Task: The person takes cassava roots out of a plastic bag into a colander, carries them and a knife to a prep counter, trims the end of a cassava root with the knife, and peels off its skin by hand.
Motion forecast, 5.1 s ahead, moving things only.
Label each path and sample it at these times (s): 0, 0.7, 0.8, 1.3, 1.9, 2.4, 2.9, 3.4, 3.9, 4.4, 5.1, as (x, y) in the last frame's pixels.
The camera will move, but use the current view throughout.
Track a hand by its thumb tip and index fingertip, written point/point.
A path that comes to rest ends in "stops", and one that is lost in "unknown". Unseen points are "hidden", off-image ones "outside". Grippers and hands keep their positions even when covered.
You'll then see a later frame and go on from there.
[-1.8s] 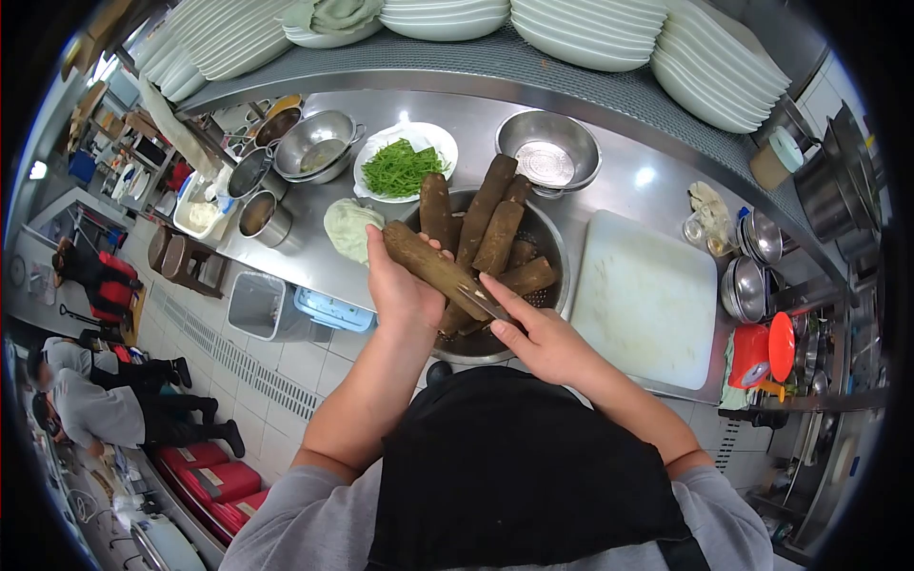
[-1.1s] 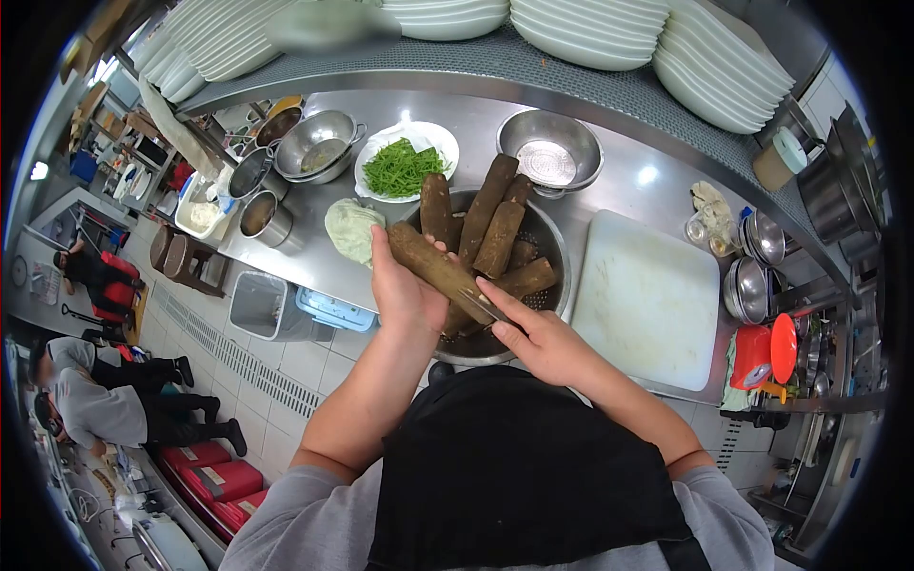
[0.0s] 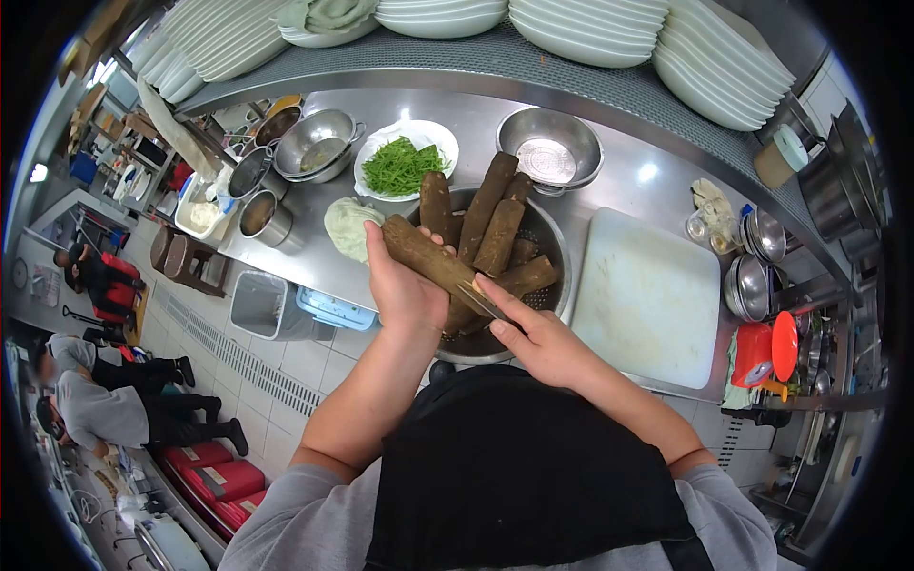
brown cassava root: (437, 266) (439, 266) (439, 266) (440, 273) (442, 278) (438, 282) (439, 290) (453, 282) (421, 273) (461, 302) (470, 311)
long knife with yellow-orange handle: (506, 317) (506, 318) (504, 318) (510, 324) (505, 322) (513, 299) (528, 263) (484, 265) (537, 261) (532, 251) (484, 302)
left hand: (364, 225)/(406, 225) (367, 227)/(409, 224) (367, 227)/(408, 225) (369, 231)/(410, 231) (374, 235)/(413, 236) (377, 238)/(416, 239) (412, 226)/(428, 233) (437, 228)/(438, 224) (359, 218)/(390, 225) (395, 294)/(429, 280) (457, 317)/(471, 316)
right hand: (494, 324)/(482, 274) (496, 323)/(481, 276) (495, 322)/(481, 277) (499, 327)/(486, 279) (497, 321)/(482, 285) (507, 298)/(498, 281) (510, 268)/(523, 273) (491, 288)/(494, 232) (537, 314)/(543, 299) (521, 304)/(512, 281) (516, 322)/(527, 307)

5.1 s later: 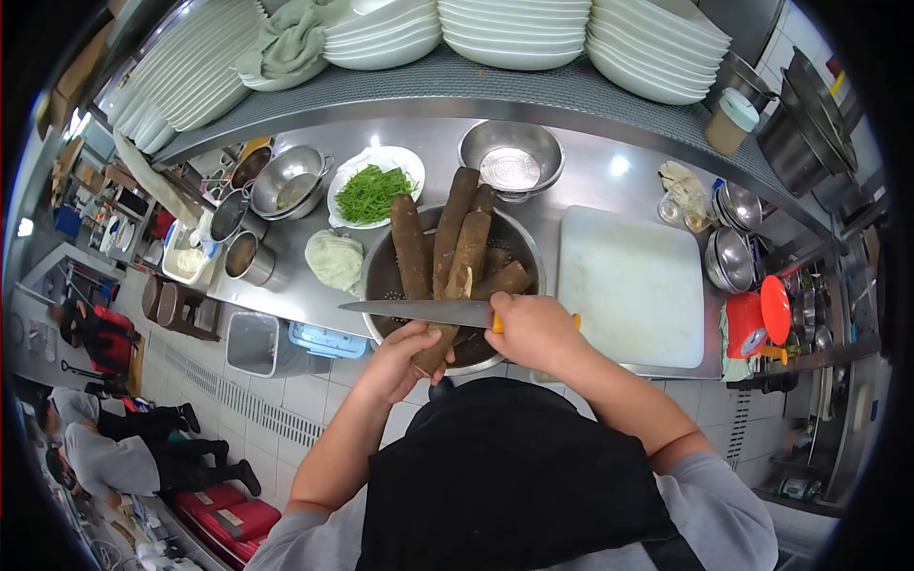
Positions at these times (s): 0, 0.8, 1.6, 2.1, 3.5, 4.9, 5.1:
brown cassava root: (447, 323) (437, 328) (434, 324) (431, 326) (430, 326) (427, 329) (419, 330)
long knife with yellow-orange handle: (460, 313) (460, 282) (458, 284) (428, 252) (447, 279) (460, 296) (461, 274)
left hand: (435, 329)/(449, 327) (424, 341)/(445, 323) (422, 335)/(441, 328) (424, 330)/(437, 329) (420, 343)/(435, 325) (425, 349)/(425, 309) (417, 347)/(418, 309)
right hand: (493, 328)/(502, 312) (485, 310)/(487, 308) (481, 317)/(489, 319) (468, 316)/(481, 297) (483, 318)/(497, 306) (487, 330)/(498, 319) (495, 316)/(508, 307)

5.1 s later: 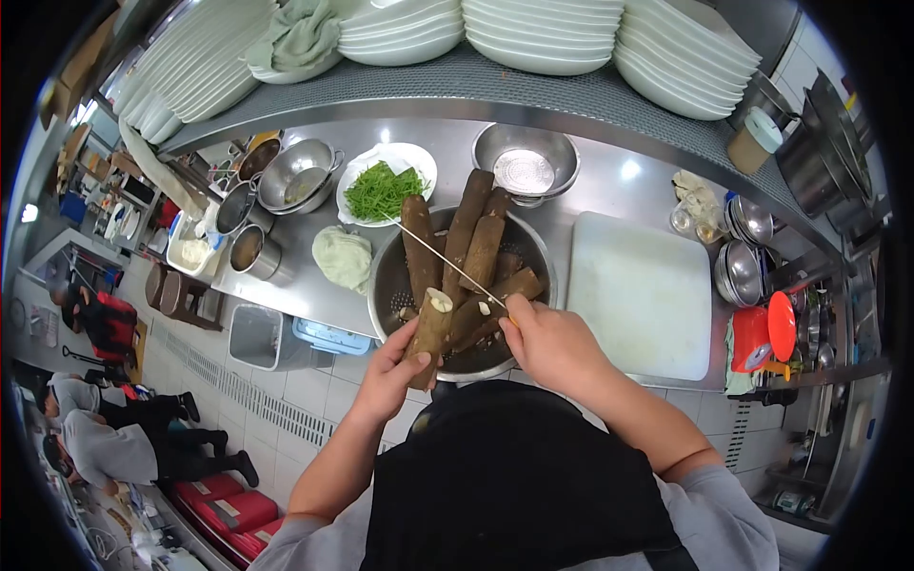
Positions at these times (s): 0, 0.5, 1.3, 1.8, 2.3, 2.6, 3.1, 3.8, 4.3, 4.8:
brown cassava root: (428, 337) (402, 320) (392, 292) (452, 308) (449, 311) (439, 307) (441, 303) (437, 295) (442, 293) (450, 299)
long knife with yellow-orange handle: (474, 283) (495, 284) (559, 291) (520, 324) (510, 342) (518, 354) (524, 356) (515, 341) (518, 329) (509, 341)
left hand: (426, 355)/(428, 314) (383, 329)/(420, 298) (377, 281)/(389, 263) (428, 302)/(446, 284) (446, 311)/(443, 288) (429, 305)/(432, 284) (433, 297)/(435, 283) (438, 288)/(429, 274) (430, 283)/(430, 274) (432, 298)/(434, 275)
right hand: (508, 327)/(521, 317) (523, 335)/(539, 328) (554, 301)/(529, 292) (520, 332)/(505, 308) (517, 355)/(496, 321) (526, 364)/(506, 339) (528, 358)/(507, 351) (520, 348)/(504, 321) (513, 340)/(503, 327) (496, 352)/(488, 292)

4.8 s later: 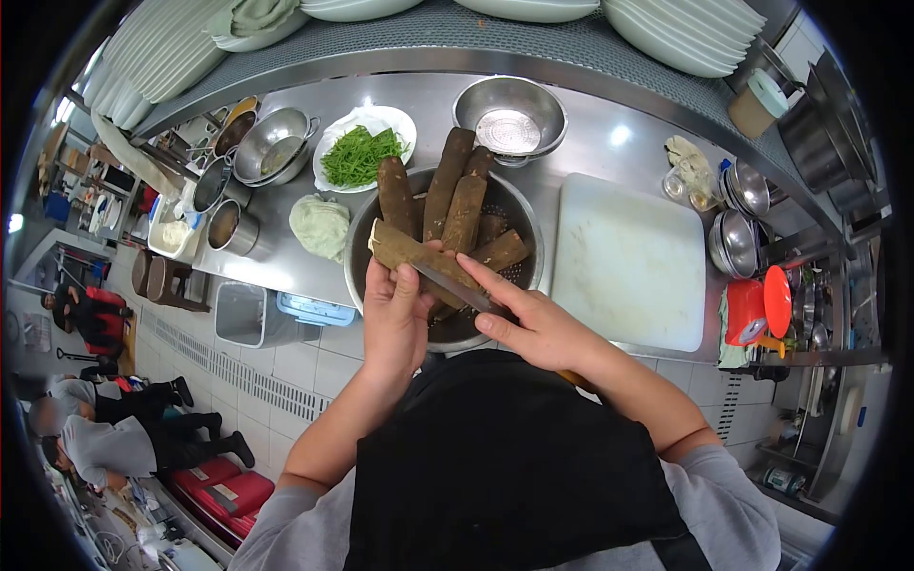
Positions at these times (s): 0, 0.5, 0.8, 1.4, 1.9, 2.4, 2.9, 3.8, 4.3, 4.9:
brown cassava root: (424, 264) (432, 271) (432, 272) (433, 247) (445, 261) (446, 275) (446, 285) (445, 287) (444, 288) (409, 279)
long knife with yellow-orange handle: (490, 308) (502, 312) (502, 314) (500, 298) (510, 287) (508, 301) (510, 317) (509, 319) (510, 323) (492, 299)
left hand: (404, 263)/(408, 239) (417, 261)/(423, 249) (417, 259)/(425, 249) (405, 228)/(421, 217) (412, 233)/(439, 227) (415, 245)/(445, 242) (410, 249)/(447, 244) unknown
right hand: (476, 322)/(467, 255) (493, 324)/(466, 274) (489, 328)/(467, 272) (499, 291)/(472, 254) (498, 290)/(477, 251) (497, 313)/(485, 253) (497, 335)/(475, 278) (500, 342)/(474, 285) (501, 335)/(473, 293) (484, 305)/(472, 269)

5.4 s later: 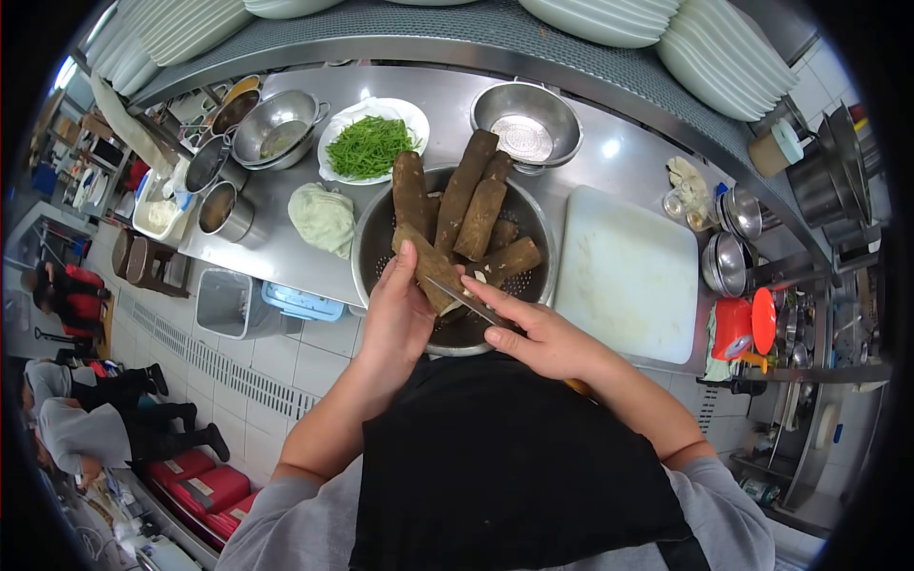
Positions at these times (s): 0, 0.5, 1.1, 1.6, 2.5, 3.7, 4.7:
brown cassava root: (430, 270) (433, 267) (434, 265) (435, 267) (438, 263) (449, 276) (433, 281)
long knife with yellow-orange handle: (496, 321) (504, 315) (507, 319) (507, 318) (518, 316) (520, 328) (525, 335)
left hand: (401, 242)/(435, 241) (409, 242)/(432, 240) (409, 245)/(428, 241) (411, 253)/(428, 241) (404, 252)/(427, 232) (430, 273)/(439, 243) (413, 283)/(417, 246)
right hand: (486, 335)/(466, 277) (495, 322)/(478, 277) (497, 335)/(483, 275) (496, 323)/(482, 277) (511, 314)/(500, 276) (502, 328)/(486, 276) (514, 340)/(506, 303)

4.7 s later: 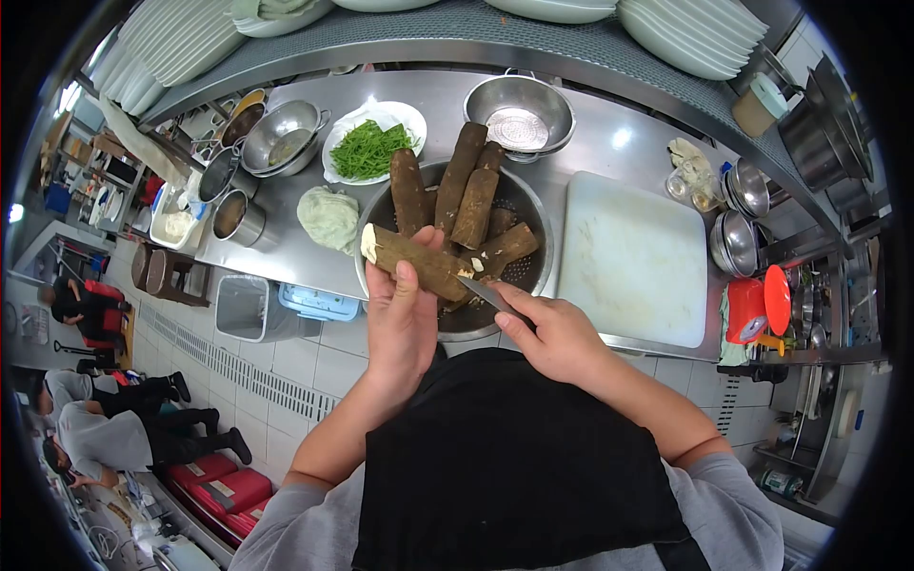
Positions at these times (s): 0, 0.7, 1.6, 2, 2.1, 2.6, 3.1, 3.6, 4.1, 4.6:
brown cassava root: (417, 261) (414, 258) (419, 250) (422, 250) stops
long knife with yellow-orange handle: (514, 313) (511, 300) (512, 295) (502, 294) (502, 293) (512, 294) (502, 289) (504, 284) (503, 286) (494, 283)
left hand: (396, 263)/(402, 230) (393, 253)/(397, 226) (396, 243)/(403, 220) (405, 243)/(406, 221) (404, 242)/(406, 221) (408, 240)/(414, 222) stops
right hand: (502, 318)/(494, 282) (502, 306)/(495, 281) (504, 299)/(499, 273) (493, 292)/(482, 283) (493, 290)/(478, 286) (503, 298)/(501, 273) (491, 287)/(477, 284) (491, 285)/(488, 266) (487, 286)/(484, 272) (481, 280)/(475, 272)

